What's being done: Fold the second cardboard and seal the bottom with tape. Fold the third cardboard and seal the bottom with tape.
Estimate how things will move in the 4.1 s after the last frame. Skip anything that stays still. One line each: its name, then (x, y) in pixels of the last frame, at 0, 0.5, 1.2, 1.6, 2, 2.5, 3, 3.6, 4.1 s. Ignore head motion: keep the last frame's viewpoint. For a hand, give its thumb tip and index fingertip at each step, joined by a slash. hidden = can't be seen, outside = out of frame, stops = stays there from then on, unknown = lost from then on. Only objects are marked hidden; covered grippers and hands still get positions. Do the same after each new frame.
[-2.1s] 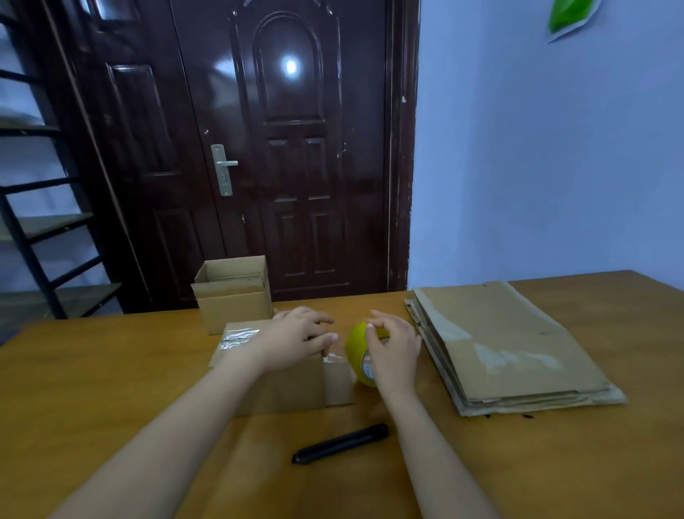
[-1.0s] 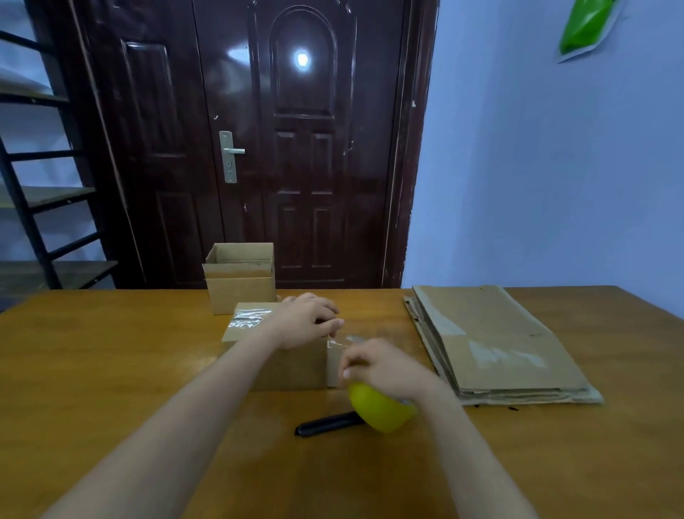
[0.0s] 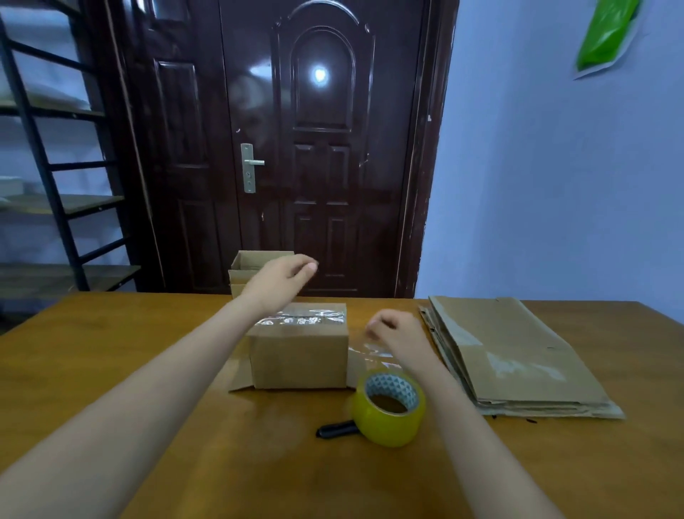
small cardboard box: (299, 348) (300, 349) (331, 281) (356, 212) (361, 253) (352, 283) (345, 274) (366, 284) (366, 284)
larger cardboard box: (511, 349) (511, 349) (511, 349) (511, 349) (511, 349) (511, 349) (511, 349) (511, 349) (478, 353)
left hand: (313, 262)/(318, 262) (280, 295)/(270, 314) (292, 261)/(286, 245) (306, 254)/(303, 212) (339, 284)/(320, 250) (343, 314)/(317, 280) (335, 307)/(311, 277) (340, 316)/(335, 292) (446, 322)/(437, 303)
right hand: (367, 323)/(362, 334) (322, 295)/(332, 308) (380, 236)/(377, 251) (393, 236)/(400, 216) (390, 275)/(396, 255) (371, 306)/(379, 296) (357, 306)/(370, 287) (399, 306)/(396, 300) (513, 312)/(509, 308)

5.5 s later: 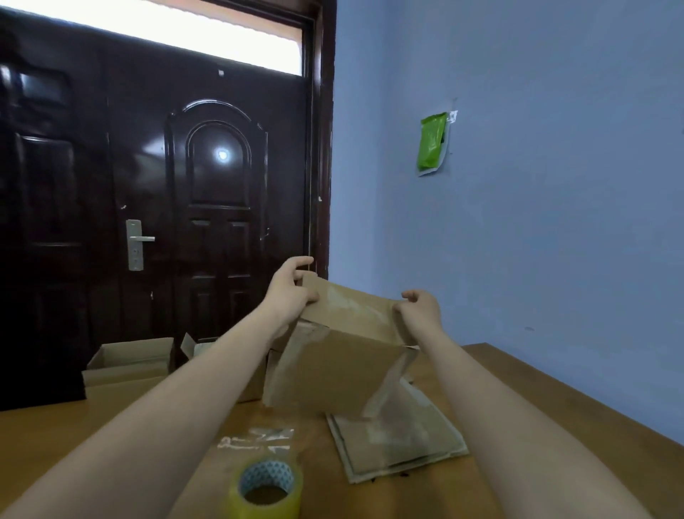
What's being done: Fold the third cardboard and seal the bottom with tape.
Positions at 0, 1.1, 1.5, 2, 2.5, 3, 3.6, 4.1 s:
larger cardboard box: (340, 348) (198, 343) (192, 388) (208, 407) (193, 411) (191, 418) stops
left hand: (315, 296)/(313, 259) (77, 304)/(103, 295) (114, 369)/(114, 347) (139, 379)/(155, 363) (139, 379)/(149, 380) (136, 385)/(160, 373) (140, 379)/(162, 375) (138, 368)/(160, 357)
right hand: (401, 304)/(401, 295) (220, 336)/(235, 299) (218, 378)/(236, 340) (236, 370)/(246, 352) (223, 355)/(236, 334) (222, 362)/(218, 359) (232, 360)/(220, 360) (226, 357)/(225, 348)

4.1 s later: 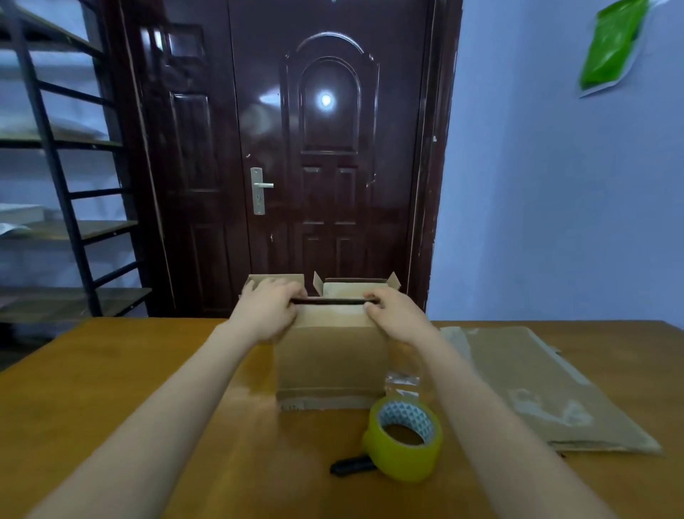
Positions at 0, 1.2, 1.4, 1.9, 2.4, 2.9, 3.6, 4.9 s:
yellow tape roll: (403, 438) (406, 421) (412, 409) (422, 345) (408, 305) (417, 276) (472, 277) (451, 294)
left hand: (290, 299)/(305, 292) (371, 427)/(374, 440) (378, 414)/(384, 431) (378, 342)/(385, 334) (356, 300)/(385, 344) (350, 251)/(345, 266) (310, 244)/(306, 258) (305, 274)/(307, 284)
right hand: (365, 300)/(361, 290) (403, 400)/(401, 413) (414, 391)/(417, 392) (452, 349)/(440, 342) (437, 297)/(428, 283) (451, 258)/(421, 235) (507, 271)/(474, 256) (463, 262)/(436, 252)

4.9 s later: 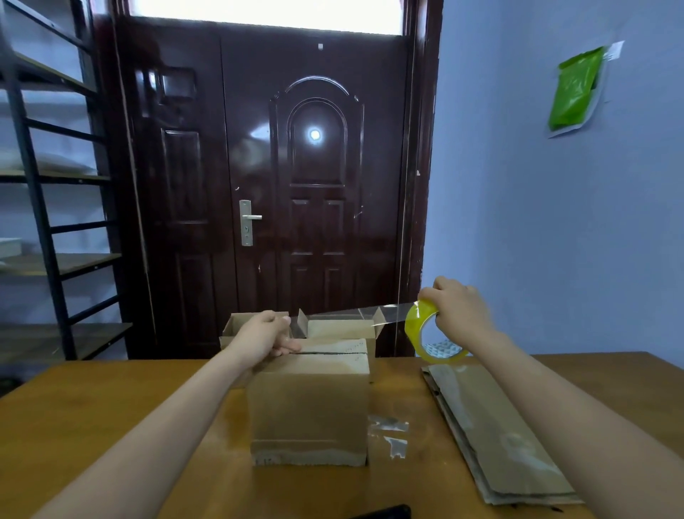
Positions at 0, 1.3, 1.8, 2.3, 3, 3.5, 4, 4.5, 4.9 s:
yellow tape roll: (436, 331) (389, 379) (387, 379) (388, 380) (390, 382) (391, 384) (391, 386) (398, 381) (397, 393)
left hand: (287, 316)/(288, 326) (254, 329)/(248, 329) (248, 339)/(242, 346) (256, 349)/(262, 364) (244, 387)/(255, 380) (314, 341)/(307, 325) (348, 353)/(360, 343) (359, 357)/(368, 341) (359, 359)/(367, 343)
right hand: (445, 302)/(419, 290) (396, 355)/(378, 335) (394, 355)/(378, 335) (397, 357)/(377, 336) (392, 355)/(372, 338) (389, 356)/(371, 336) (385, 360)/(372, 339) (406, 367)/(401, 350) (409, 379)/(398, 355)

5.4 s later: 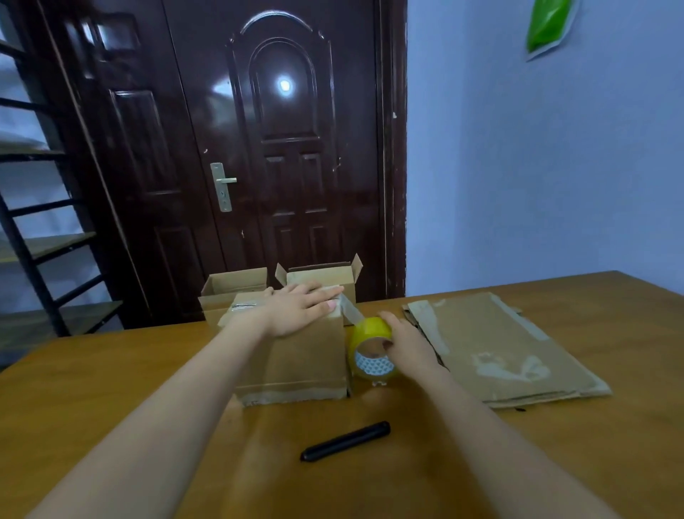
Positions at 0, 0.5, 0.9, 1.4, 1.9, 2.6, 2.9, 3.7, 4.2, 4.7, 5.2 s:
black utility knife: (345, 441) (345, 441) (340, 451) (366, 345) (398, 332) (372, 328) (372, 330) (316, 472) stops
left hand: (332, 299)/(342, 285) (340, 300)/(348, 306) (337, 302)/(351, 304) (335, 302)/(351, 303) (335, 301)/(352, 300) (336, 303)/(353, 302) (337, 302)/(354, 302) (335, 299)/(353, 300) (335, 302)/(354, 302) (339, 301)/(347, 309) (353, 312)/(346, 330)
right hand: (387, 340)/(377, 309) (395, 350)/(408, 323) (329, 433)/(329, 423) (362, 352)/(363, 344) (394, 336)/(397, 342) (375, 332)/(382, 343) (376, 335)/(385, 347) (328, 448)/(321, 450) (351, 340)/(371, 302) (382, 309)/(378, 306) (373, 312)/(371, 305)

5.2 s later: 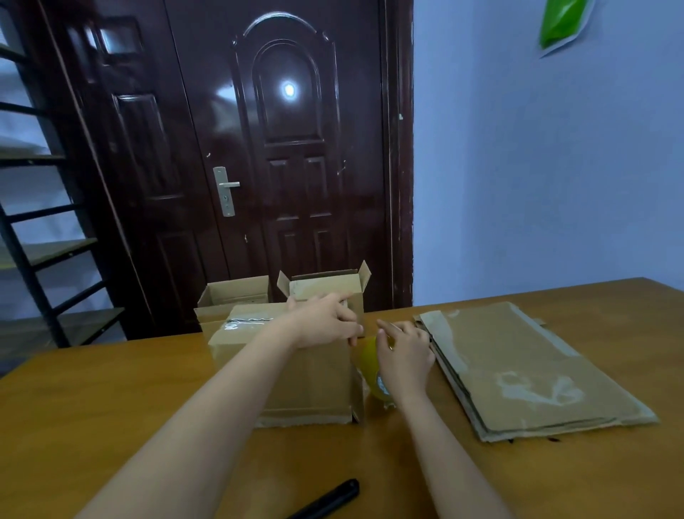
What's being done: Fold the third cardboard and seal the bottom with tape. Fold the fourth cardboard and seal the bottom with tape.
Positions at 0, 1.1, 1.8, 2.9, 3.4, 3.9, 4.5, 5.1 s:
larger cardboard box: (300, 372) (282, 371) (281, 368) (293, 350) (275, 264) (258, 252) (191, 365) (149, 360)
yellow tape roll: (376, 370) (411, 497) (392, 487) stops
left hand: (362, 326)/(354, 347) (306, 289)/(290, 294) (219, 278)/(225, 295) (264, 298)/(217, 304) (203, 259)/(202, 241) (214, 298)/(190, 262) (157, 392)/(134, 378) (126, 383)/(91, 374)
right hand: (383, 325)/(380, 317) (349, 455)/(337, 466) (329, 372)/(326, 383) (295, 303)/(322, 304) (355, 216)/(330, 228) (322, 284)/(328, 230) (234, 392)/(254, 359) (191, 402)/(218, 364)

